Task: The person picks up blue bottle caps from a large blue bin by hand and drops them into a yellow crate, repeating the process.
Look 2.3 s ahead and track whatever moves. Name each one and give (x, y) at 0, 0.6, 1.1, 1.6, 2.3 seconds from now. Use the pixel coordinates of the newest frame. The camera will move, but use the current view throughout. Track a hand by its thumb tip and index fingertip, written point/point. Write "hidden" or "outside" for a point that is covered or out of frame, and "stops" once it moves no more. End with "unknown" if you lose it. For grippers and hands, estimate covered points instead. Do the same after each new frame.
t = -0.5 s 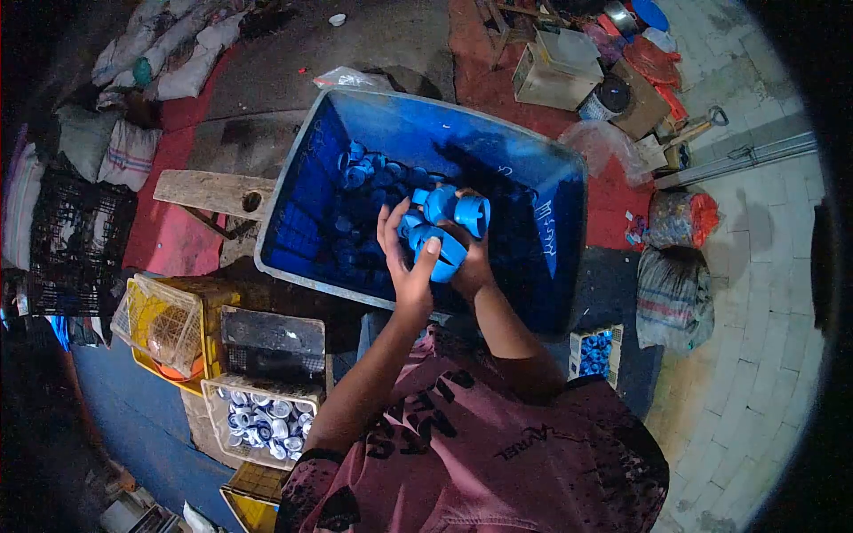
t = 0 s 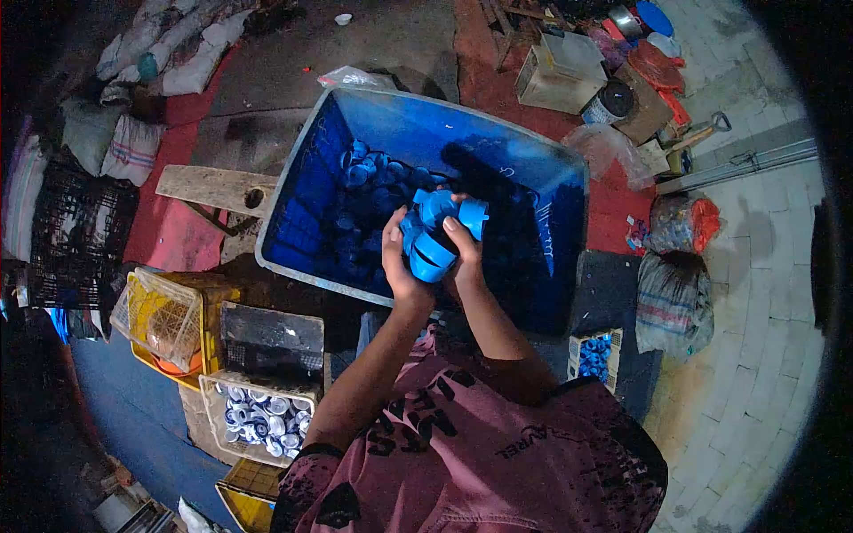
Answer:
bunch of blue bottle caps: (440, 232) (432, 226) (399, 236) (292, 326) outside
left hand: (391, 232)/(406, 209) (432, 248)/(399, 213) (322, 246)/(354, 221) (244, 365)/(263, 322) outside
right hand: (444, 219)/(455, 198) (447, 212)/(453, 193) (442, 238)/(434, 199) (319, 324)/(305, 281) outside

